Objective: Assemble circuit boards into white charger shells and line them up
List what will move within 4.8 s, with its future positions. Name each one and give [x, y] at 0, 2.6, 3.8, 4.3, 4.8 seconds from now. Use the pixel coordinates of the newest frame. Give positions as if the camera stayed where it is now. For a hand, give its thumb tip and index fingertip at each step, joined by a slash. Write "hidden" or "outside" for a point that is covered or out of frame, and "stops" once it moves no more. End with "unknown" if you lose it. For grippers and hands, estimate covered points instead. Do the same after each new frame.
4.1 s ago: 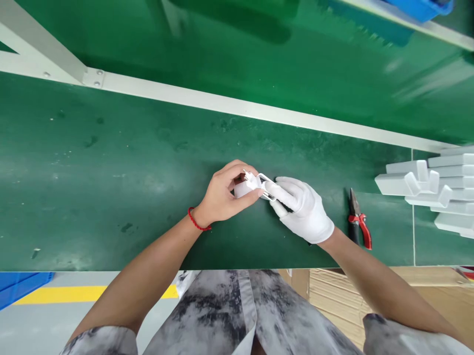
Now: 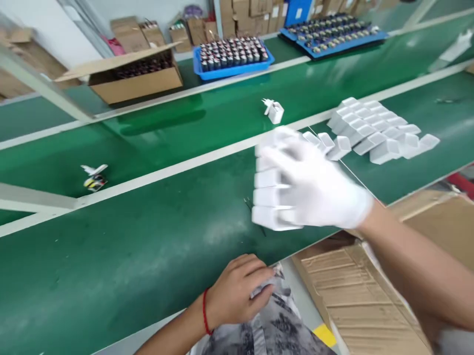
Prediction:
bunch of white charger shells: [278, 181] [218, 181] [194, 186] stops
white charger shell: hidden [189, 218] [188, 222] [190, 233] [183, 235]
circuit board with plug cap: [95, 180] [95, 180] hidden [94, 251] [112, 246]
left hand: [270, 281]/[275, 274] [191, 248]/[190, 232] [192, 229]/[191, 222] [206, 241]/[187, 222] [199, 243]/[191, 222]
right hand: [279, 205]/[259, 157] [227, 195]/[204, 154] unknown

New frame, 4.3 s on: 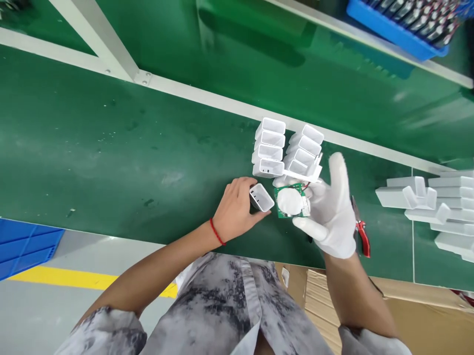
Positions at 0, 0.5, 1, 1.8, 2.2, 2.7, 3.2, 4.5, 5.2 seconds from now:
circuit board with plug cap: [291, 199] [263, 191] [256, 189] [258, 187] [255, 186] [253, 185] [255, 183] [260, 195] [261, 194]
right hand: [291, 223]/[339, 151] [265, 211]/[308, 158] [258, 211]/[290, 161] [263, 207]/[274, 165] [266, 202]/[271, 158] [267, 201]/[264, 156] [263, 203]/[259, 158] [263, 214]/[265, 188] [261, 215]/[276, 187]

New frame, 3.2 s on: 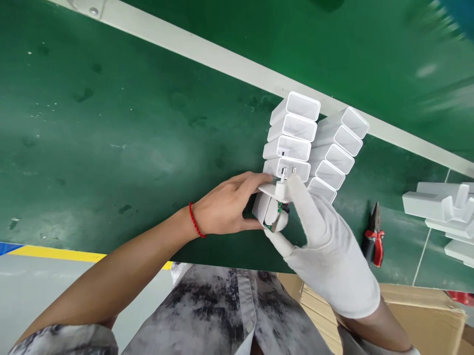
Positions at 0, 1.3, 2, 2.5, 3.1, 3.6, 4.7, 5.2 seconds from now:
white charger shell: [264, 208] [268, 209] [271, 206] [291, 232] [313, 238] [392, 188] hidden outside
circuit board with plug cap: [276, 210] [274, 208] [274, 205] [308, 204] [333, 212] [443, 180] hidden outside
white charger shell: [287, 169] [287, 169] [287, 169] hidden hidden hidden [291, 182] [279, 210]
left hand: [265, 223]/[278, 184] [270, 223]/[278, 184] [271, 222]/[279, 183] [320, 222]/[319, 190] [363, 222]/[332, 216] [354, 235]/[378, 204] [281, 185]/[272, 186] [269, 224]/[289, 195]
right hand: [277, 222]/[286, 169] [273, 229]/[284, 206] [272, 232]/[301, 206] [316, 226]/[287, 196] [340, 229]/[309, 233] [434, 201]/[451, 163] unknown

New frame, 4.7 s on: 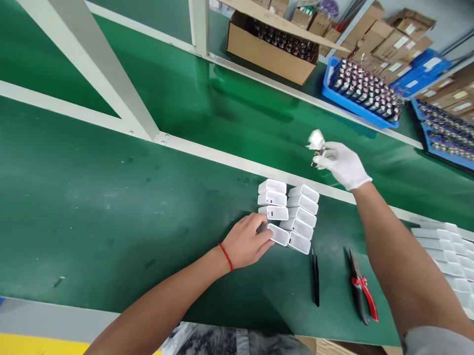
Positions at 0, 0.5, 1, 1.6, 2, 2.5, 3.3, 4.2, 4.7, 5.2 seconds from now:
white charger shell: [278, 235] [274, 259] [274, 258] [272, 258] [272, 258] stops
circuit board with plug cap: hidden [375, 273] [331, 309] [300, 280] [291, 271] [288, 265] [285, 259] [278, 262] stops
left hand: [271, 237]/[265, 239] [267, 273]/[279, 246] [271, 274]/[272, 247] [276, 274]/[274, 245] stops

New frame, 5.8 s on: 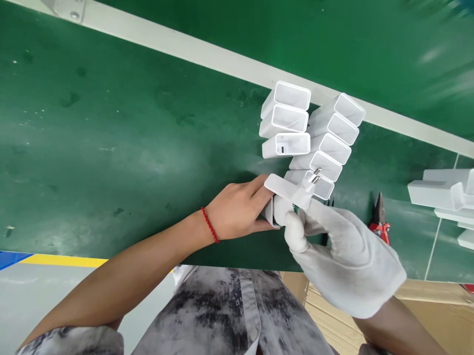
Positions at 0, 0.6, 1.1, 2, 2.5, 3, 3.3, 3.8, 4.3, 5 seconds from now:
white charger shell: [272, 211] [273, 210] [269, 207] [280, 210] [286, 212] [282, 210] [292, 216] [289, 213] [293, 223] hidden
circuit board with plug cap: [285, 206] [284, 204] [284, 203] [276, 199] [281, 204] [275, 199] [285, 211] [282, 205] [281, 214] hidden
left hand: [277, 219]/[276, 189] [276, 218]/[273, 194] [298, 224]/[305, 172] [283, 199]/[276, 194] [282, 199]/[273, 198] [281, 199]/[274, 198] [284, 206]/[279, 200] [285, 208]/[280, 201] [292, 225]/[290, 207] [281, 177]/[266, 197]
right hand: [299, 207]/[299, 198] [282, 213]/[288, 197] [273, 227]/[273, 204] [280, 226]/[291, 194] [282, 241]/[309, 219] [274, 231]/[293, 205] [299, 243]/[341, 221] [291, 237]/[299, 211] [286, 217]/[292, 189] [447, 174]/[348, 155]

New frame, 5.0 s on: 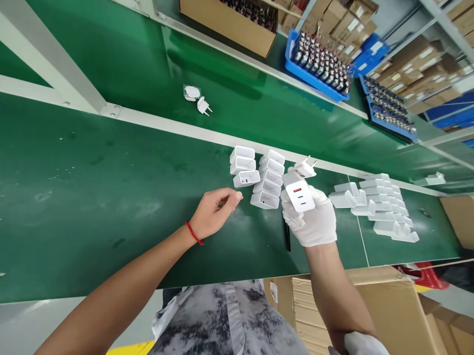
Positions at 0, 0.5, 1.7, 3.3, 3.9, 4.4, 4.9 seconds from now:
white charger shell: [298, 192] [288, 128] [310, 162] [310, 162] [310, 162] [310, 162] hidden
circuit board with plug cap: [304, 170] [294, 118] [311, 157] [311, 157] [311, 157] hidden hidden
white charger shell: [247, 178] [246, 178] [244, 201] [242, 219] stops
circuit board with plug cap: [195, 97] [195, 97] [225, 83] [250, 218] [252, 216] [249, 220] [248, 213]
left hand: [242, 192]/[238, 208] [237, 196]/[244, 182] [244, 217]/[250, 187] [245, 231]/[249, 209] [246, 229]/[250, 208] [246, 227]/[250, 208] [249, 231]/[254, 203]
right hand: [304, 183]/[272, 180] [292, 135]/[295, 125] [231, 109]/[239, 98] [259, 220]/[258, 218] [258, 219]/[254, 219] [254, 218]/[251, 223] [265, 241]/[259, 230]

